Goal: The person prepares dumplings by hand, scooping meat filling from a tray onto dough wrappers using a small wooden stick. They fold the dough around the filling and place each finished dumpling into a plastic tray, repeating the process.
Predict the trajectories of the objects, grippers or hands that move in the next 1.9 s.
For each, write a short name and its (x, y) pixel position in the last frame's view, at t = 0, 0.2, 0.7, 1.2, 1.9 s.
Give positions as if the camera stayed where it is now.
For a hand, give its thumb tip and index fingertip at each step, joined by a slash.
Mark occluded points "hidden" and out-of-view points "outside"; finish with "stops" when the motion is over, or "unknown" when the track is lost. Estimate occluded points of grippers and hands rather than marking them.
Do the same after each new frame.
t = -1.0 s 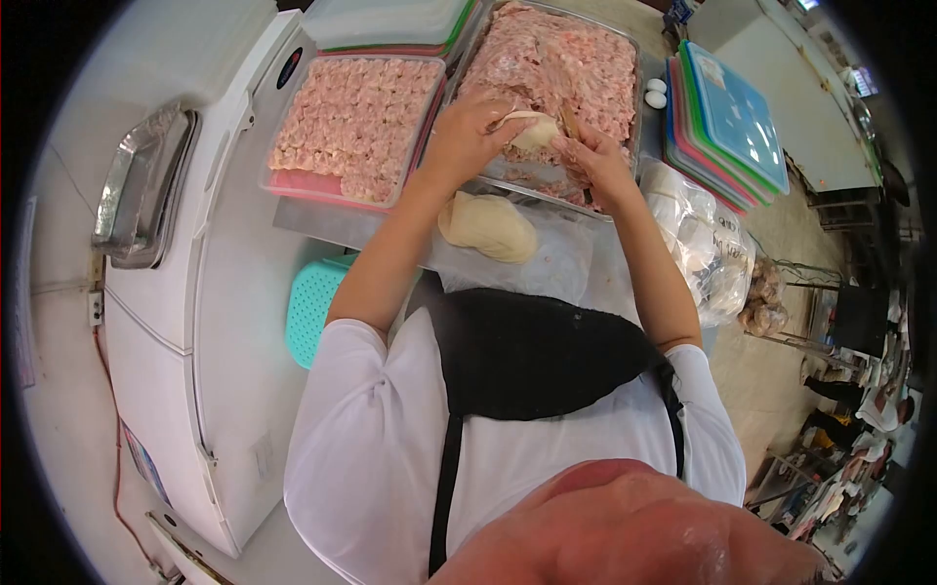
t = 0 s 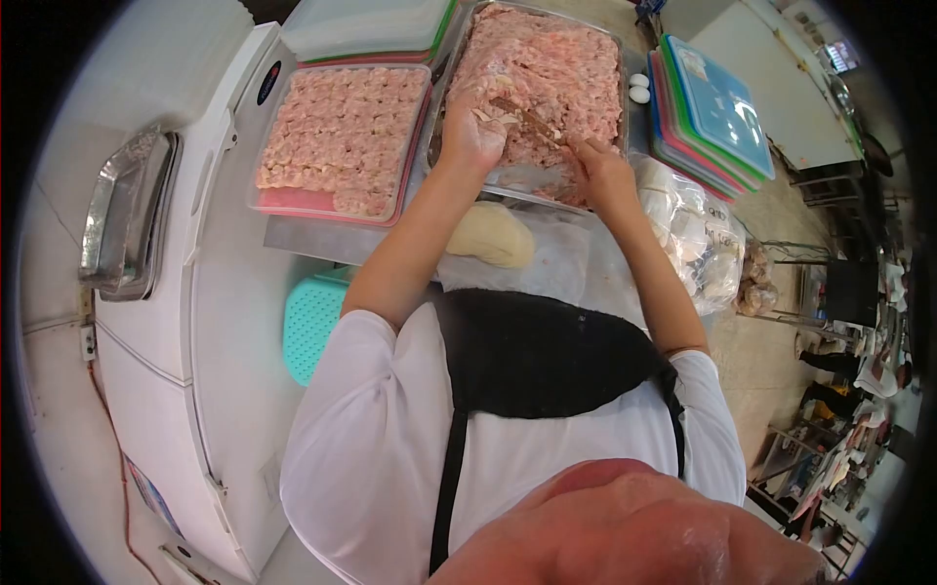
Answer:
dumpling wrapper with meat filling: (493, 111) (502, 114) (532, 123) (555, 118) (521, 118)
small wooden stick: (539, 127) (568, 139) (582, 144) (607, 137) (589, 143)
left hand: (471, 85)/(493, 73) (476, 95)/(493, 80) (494, 93)/(523, 92) (575, 141)/(559, 88) (554, 142)/(524, 112)
right hand: (569, 152)/(570, 140) (582, 154)/(583, 143) (615, 172)/(612, 157) (641, 159)/(627, 163) (619, 158)/(611, 145)

